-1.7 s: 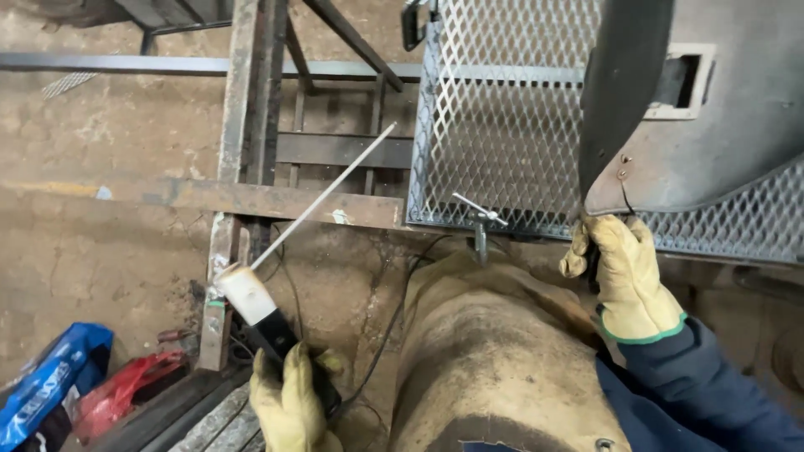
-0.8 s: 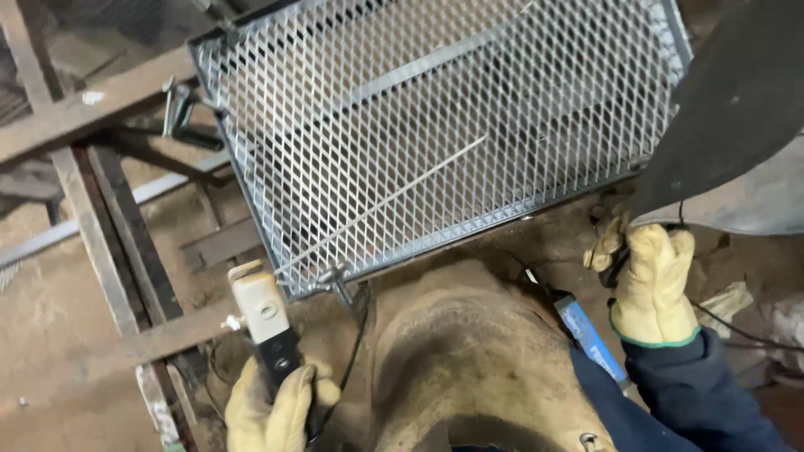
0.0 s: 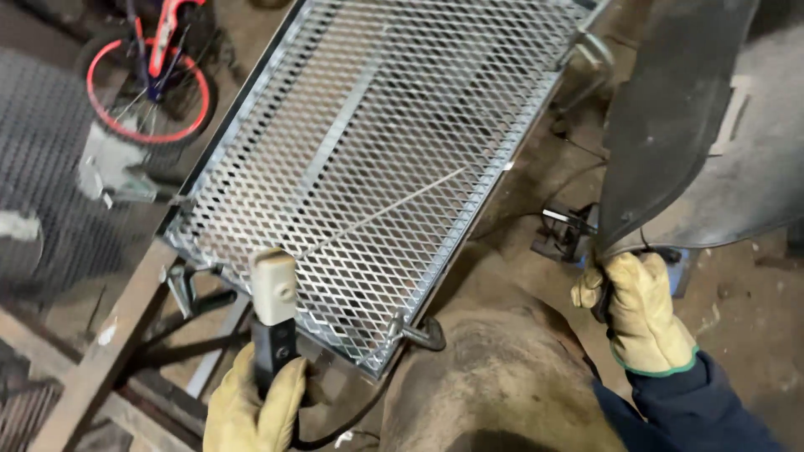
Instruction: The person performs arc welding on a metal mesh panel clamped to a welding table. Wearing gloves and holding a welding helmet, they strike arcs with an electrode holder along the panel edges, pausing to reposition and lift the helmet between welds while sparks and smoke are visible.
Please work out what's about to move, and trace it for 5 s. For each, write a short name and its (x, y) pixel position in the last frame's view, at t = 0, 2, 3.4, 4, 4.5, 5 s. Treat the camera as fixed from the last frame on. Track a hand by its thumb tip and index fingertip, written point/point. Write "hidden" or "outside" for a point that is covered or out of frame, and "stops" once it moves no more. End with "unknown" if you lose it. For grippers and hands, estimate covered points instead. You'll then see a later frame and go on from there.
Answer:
electrode holder with welding rod: (274, 323) (406, 284) (281, 319) (326, 260) (329, 264) (334, 260)
black handheld welding shield: (716, 126) outside (701, 159) (675, 201) (649, 206) (533, 234)
left hand: (291, 363)/(282, 349) (437, 323)/(445, 297) (301, 364)/(292, 336) (329, 299)/(313, 270) (332, 299)/(319, 269) (337, 296)/(325, 267)
right hand: (614, 258)/(599, 278) (709, 146)/(689, 145) (608, 272)/(592, 284) (589, 307)/(578, 317) (580, 310)/(564, 318) (526, 328)/(522, 310)

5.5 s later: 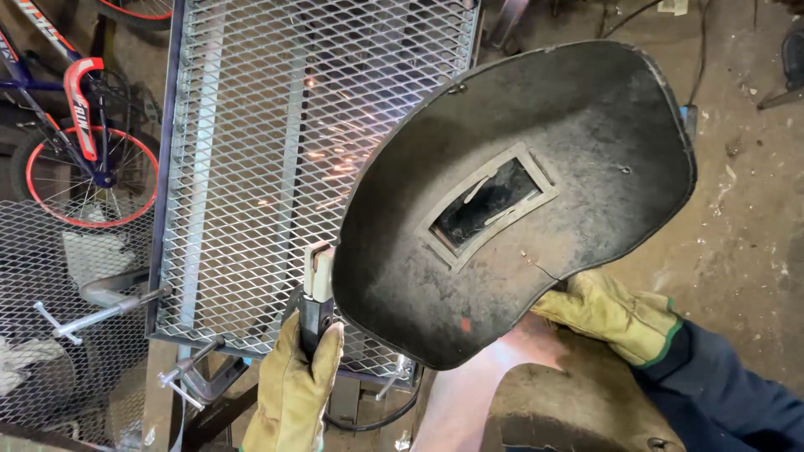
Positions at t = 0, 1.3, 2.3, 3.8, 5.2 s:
electrode holder with welding rod: (318, 299) (319, 296) (327, 262) (330, 250) (340, 207)
black handheld welding shield: (502, 201) (517, 182) (626, 97) (516, 161) (642, 50)
left hand: (338, 331)/(325, 318) (333, 333)/(322, 315) (345, 299)/(322, 278) (348, 281)/(339, 272) (360, 248)/(337, 223)
right hand: (532, 301)/(520, 281) (543, 290)/(534, 287) (588, 244)/(580, 262) (536, 278)/(529, 266) (594, 205)/(597, 232)

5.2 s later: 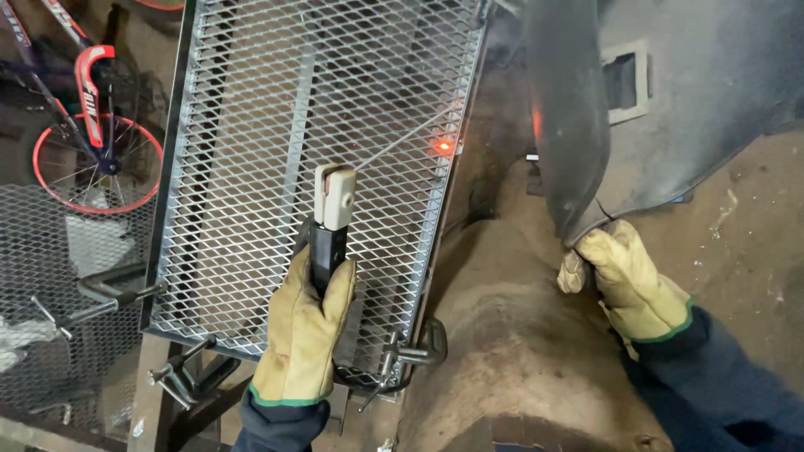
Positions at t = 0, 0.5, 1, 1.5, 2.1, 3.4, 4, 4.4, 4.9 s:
electrode holder with welding rod: (330, 227) (330, 227) (335, 222) (333, 220) (332, 219) (305, 302) (337, 270) (366, 242) (319, 163)
black handheld welding shield: (634, 90) (621, 104) (601, 105) (518, 159) (517, 159) outside outside outside (657, 5)
left hand: (348, 268)/(327, 241) (345, 263)/(323, 238) (349, 259)/(326, 232) (347, 255)/(334, 237) (348, 250)/(337, 236) (337, 325)/(332, 324) unknown
right hand: (580, 237)/(582, 262) (579, 245)/(570, 267) (572, 247)/(559, 266) (533, 277)/(527, 261) (528, 274)/(525, 271) (588, 155)/(575, 163) (613, 23)/(607, 66) (618, 65)/(615, 90) (617, 154)/(606, 159)

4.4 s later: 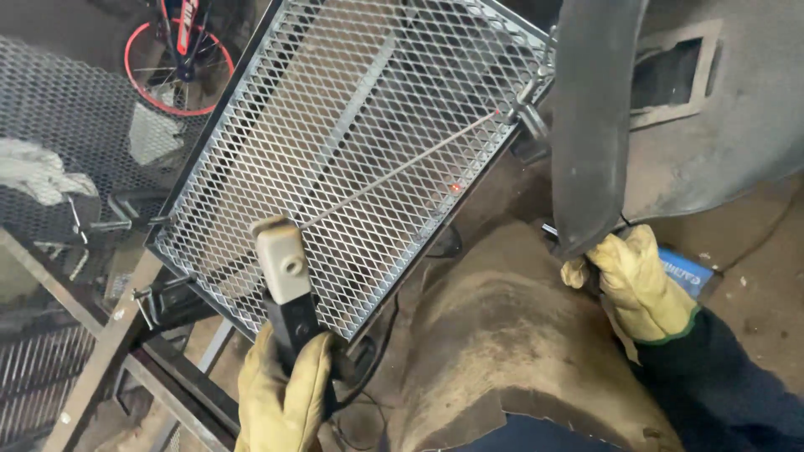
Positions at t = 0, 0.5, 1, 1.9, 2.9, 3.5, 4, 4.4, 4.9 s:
electrode holder with welding rod: (290, 299) (306, 199) (317, 217) (325, 210) (320, 202) (315, 204) (339, 188) (346, 182) (350, 179)
black handheld welding shield: (666, 85) (648, 192) (618, 191) (526, 216) (504, 215) (574, 197) (672, 175) (665, 178) (629, 181)
left hand: (321, 344)/(311, 328) (293, 238)/(289, 205) (316, 248)/(312, 209) (321, 240)/(321, 212) (301, 207)/(325, 192) (316, 236)/(306, 205) (338, 221)/(328, 184) (343, 216)/(336, 180) (347, 212)/(341, 176)
right hand: (582, 232)/(575, 249) (555, 300)/(549, 297) (540, 301)/(534, 299) (502, 316)/(499, 312) (487, 311)/(490, 308) (518, 305)/(517, 304) (558, 288)/(552, 287) (554, 290)/(546, 287) (551, 297)/(546, 283)

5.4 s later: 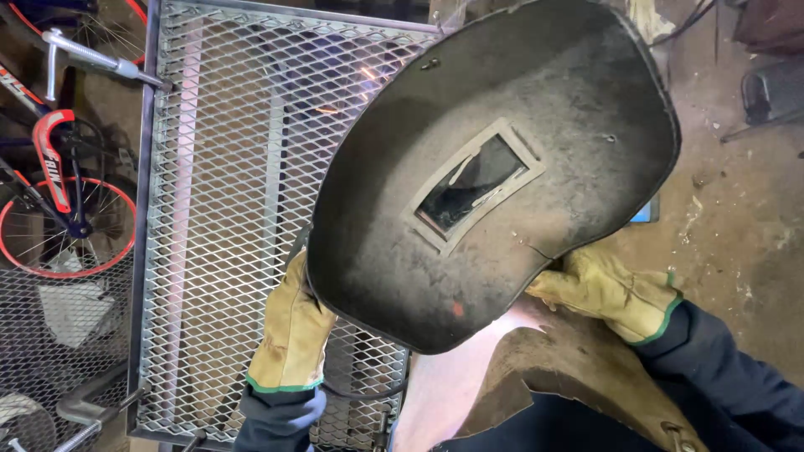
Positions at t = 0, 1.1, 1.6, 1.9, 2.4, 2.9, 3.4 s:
electrode holder with welding rod: (303, 241) (304, 240) (306, 244) (300, 240) (315, 203) (322, 182) (330, 177)
black handheld welding shield: (485, 181) (482, 182) (630, 78) (728, 52) (651, 73) (629, 93) (534, 118)
left hand: (325, 271)/(323, 245) (336, 271)/(323, 238) (325, 276)/(301, 255) (322, 279)/(297, 257) (321, 244)/(318, 229) (339, 224)/(321, 207) (346, 219)/(329, 202)
right hand: (526, 281)/(522, 278) (523, 283)/(521, 277) (592, 230)/(577, 234) (618, 195)/(602, 204) (591, 226)/(584, 243) (601, 231)/(588, 269) (558, 251)/(553, 263)

